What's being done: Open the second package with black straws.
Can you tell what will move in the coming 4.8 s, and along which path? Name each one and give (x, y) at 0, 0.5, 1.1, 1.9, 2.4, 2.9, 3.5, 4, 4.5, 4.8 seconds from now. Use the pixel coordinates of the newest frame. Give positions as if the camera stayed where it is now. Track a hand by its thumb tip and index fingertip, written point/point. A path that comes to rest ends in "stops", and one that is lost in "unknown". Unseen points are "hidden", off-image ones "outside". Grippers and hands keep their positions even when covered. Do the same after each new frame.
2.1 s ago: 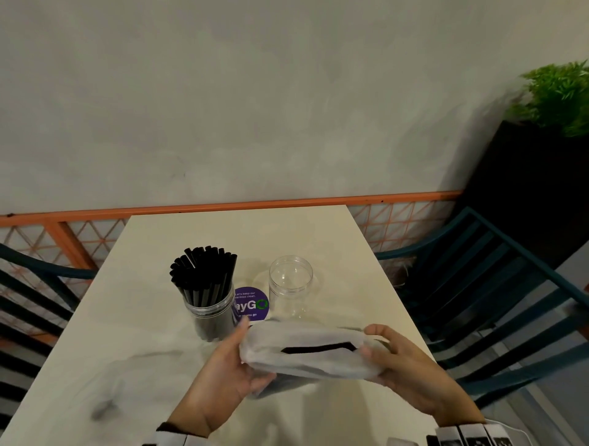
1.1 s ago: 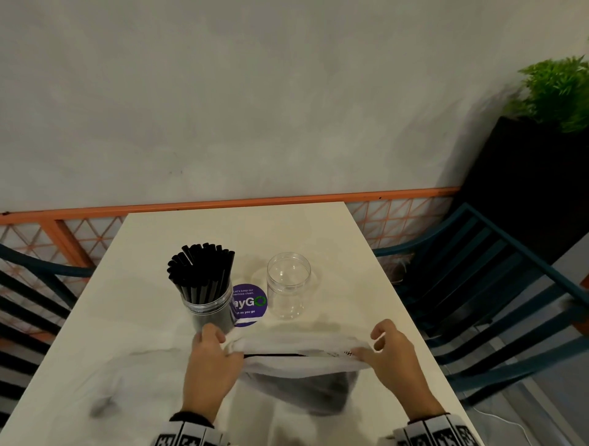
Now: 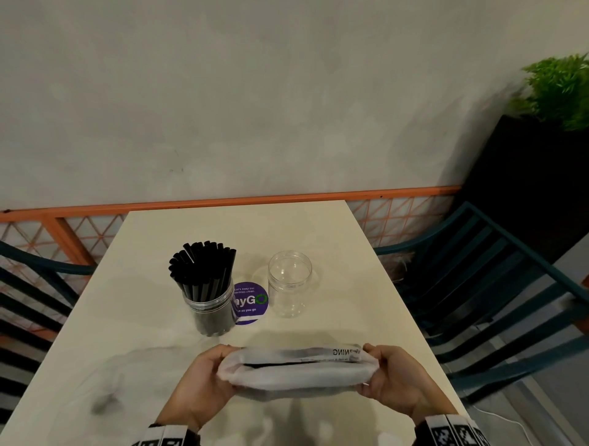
translucent plastic straw package with warning print: (298, 372) (301, 371) (303, 371) (308, 379) (310, 375) (309, 384) (303, 382) (310, 355) (312, 360) (315, 359)
bundle of thin black straws: (296, 377) (300, 389) (302, 382) (310, 394) (310, 369) (307, 373) (301, 367) stops
left hand: (242, 352)/(257, 352) (248, 354)/(235, 351) (242, 359)/(248, 356) (254, 359)/(242, 356) (270, 356)/(278, 346) (252, 377)/(280, 364) (301, 356)/(309, 325) (259, 343)/(263, 332) (267, 332)/(276, 322) (268, 335)/(272, 332)
right hand: (360, 364)/(358, 351) (365, 348)/(363, 347) (370, 361)/(376, 359) (355, 362)/(358, 369) (344, 394)/(345, 381) (354, 361)/(342, 356) (286, 360)/(273, 345) unknown

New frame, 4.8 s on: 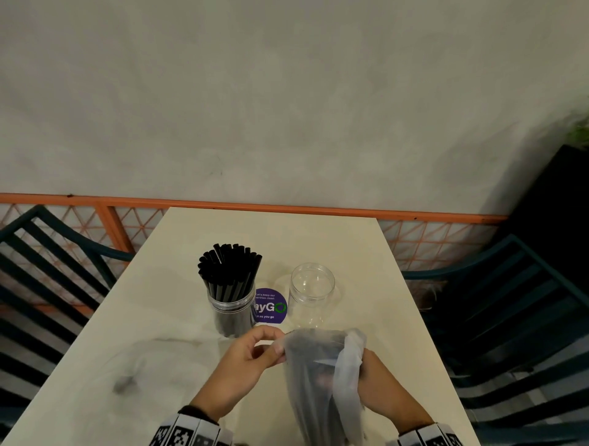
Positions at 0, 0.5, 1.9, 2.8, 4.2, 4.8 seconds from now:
translucent plastic straw package with warning print: (328, 379) (325, 374) (312, 373) (294, 376) (300, 369) (303, 360)
bundle of thin black straws: (315, 386) (319, 377) (340, 362) (322, 361) (305, 336) (301, 318)
left hand: (283, 346)/(287, 343) (279, 343)/(278, 347) (288, 347)/(287, 356) (286, 320)/(301, 336) (278, 349)/(265, 331) (296, 353)/(278, 346)
right hand: (351, 389)/(350, 370) (334, 364)/(333, 361) (315, 374)/(338, 324) (304, 396)/(320, 334) (331, 381)/(325, 337) (323, 363)/(335, 363)

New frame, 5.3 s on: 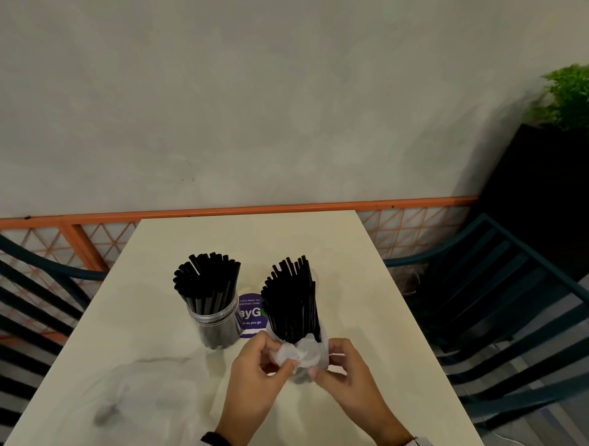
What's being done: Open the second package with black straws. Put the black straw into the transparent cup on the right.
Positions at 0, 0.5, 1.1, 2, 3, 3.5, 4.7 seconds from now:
translucent plastic straw package with warning print: (300, 355) (314, 372) (325, 389) (318, 377) (353, 224) (337, 214) (294, 205)
bundle of thin black straws: (293, 308) (304, 320) (332, 314) (316, 304) (316, 260) (313, 260) (302, 271)
left hand: (296, 363)/(281, 358) (312, 383)/(313, 382) (336, 322)/(332, 303) (335, 308)/(335, 301) (321, 281)/(281, 258) (317, 281)/(286, 264) (280, 239)/(281, 220)
right hand: (306, 370)/(317, 353) (327, 366)/(325, 361) (329, 375)/(324, 341) (327, 371)/(333, 366) (347, 253)/(339, 240) (345, 245)/(327, 235) (321, 247)/(326, 226)

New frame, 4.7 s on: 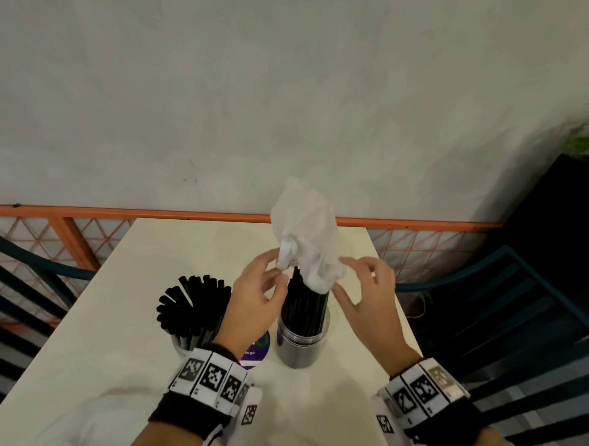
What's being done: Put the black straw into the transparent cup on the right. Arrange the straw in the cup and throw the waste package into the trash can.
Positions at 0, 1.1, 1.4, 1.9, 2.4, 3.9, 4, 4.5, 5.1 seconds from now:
translucent plastic straw package with warning print: (306, 235) outside outside outside outside outside outside (151, 379) (151, 379)
left hand: (285, 274)/(290, 252) outside outside outside outside outside outside outside (322, 338)/(271, 283)
right hand: (332, 286)/(341, 261) (299, 428)/(283, 414) (303, 438)/(320, 435) outside outside outside outside (307, 421)/(305, 403) (310, 337)/(326, 283)

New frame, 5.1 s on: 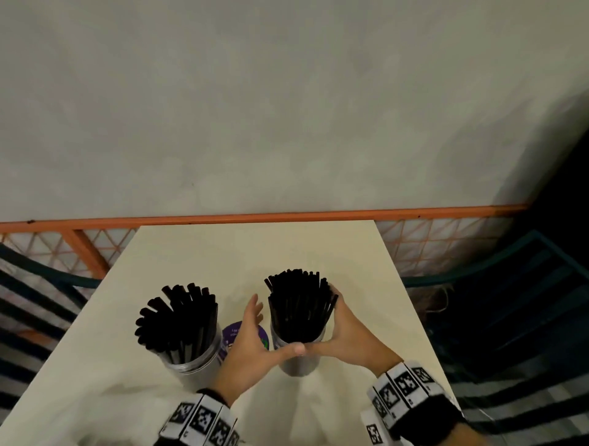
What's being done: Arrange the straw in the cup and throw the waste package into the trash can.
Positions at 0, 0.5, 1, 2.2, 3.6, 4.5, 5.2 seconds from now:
translucent plastic straw package with warning print: (106, 428) (106, 428) (106, 428) (106, 428) hidden hidden outside
left hand: (307, 349)/(259, 288) (325, 324)/(295, 283) (327, 324)/(298, 271) (310, 349)/(284, 290) (183, 356)/(167, 282) (145, 373)/(153, 310) outside
right hand: (299, 347)/(315, 287) (281, 320)/(298, 284) (277, 325)/(288, 274) (292, 348)/(326, 284) (156, 363)/(204, 281) (165, 378)/(224, 303) outside/(147, 430)

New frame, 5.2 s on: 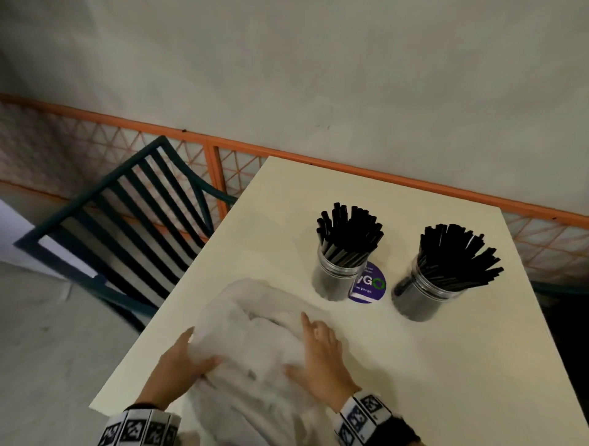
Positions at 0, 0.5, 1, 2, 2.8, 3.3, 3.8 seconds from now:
translucent plastic straw package with warning print: (250, 360) (252, 399) outside (136, 392) outside outside outside
empty translucent plastic bag: (258, 296) (258, 296) (258, 296) (253, 371) outside outside outside
left hand: (224, 356)/(197, 328) (243, 404)/(257, 392) outside/(271, 420) (167, 408)/(188, 349) outside outside outside
right hand: (282, 360)/(301, 308) (276, 425)/(281, 352) outside (257, 404)/(257, 387) outside outside outside

